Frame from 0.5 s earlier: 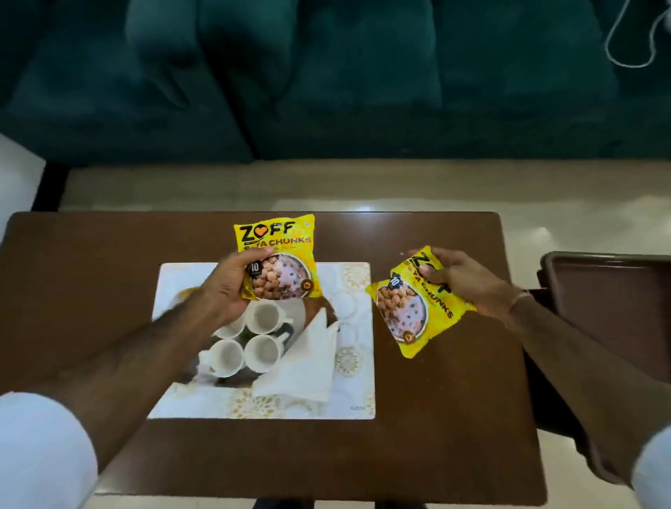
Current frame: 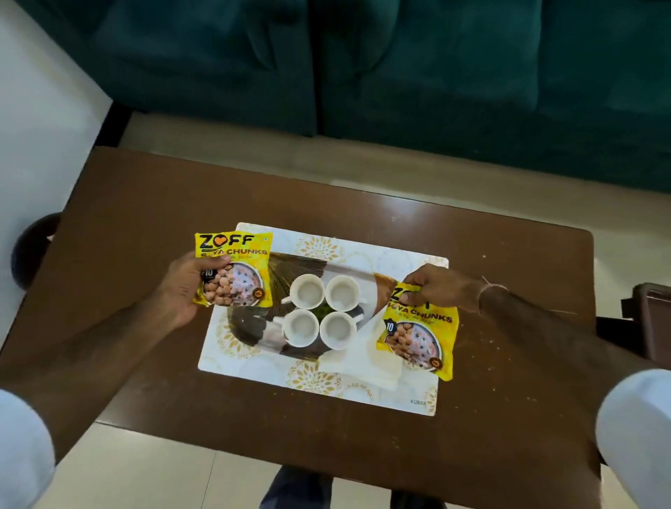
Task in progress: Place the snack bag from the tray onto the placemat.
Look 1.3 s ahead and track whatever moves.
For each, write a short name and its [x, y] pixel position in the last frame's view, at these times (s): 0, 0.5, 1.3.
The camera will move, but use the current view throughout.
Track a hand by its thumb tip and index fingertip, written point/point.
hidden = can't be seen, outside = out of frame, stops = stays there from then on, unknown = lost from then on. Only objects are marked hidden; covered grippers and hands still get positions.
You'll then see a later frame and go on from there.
yellow soya chunks bag: [234, 270] [245, 306] [258, 308]
yellow soya chunks bag: [418, 330] [392, 343] [390, 337]
left hand: [233, 263]/[230, 257] [244, 297]/[238, 290] [262, 307]/[238, 277]
right hand: [400, 299]/[404, 301] [376, 309]/[376, 302] [371, 307]/[382, 290]

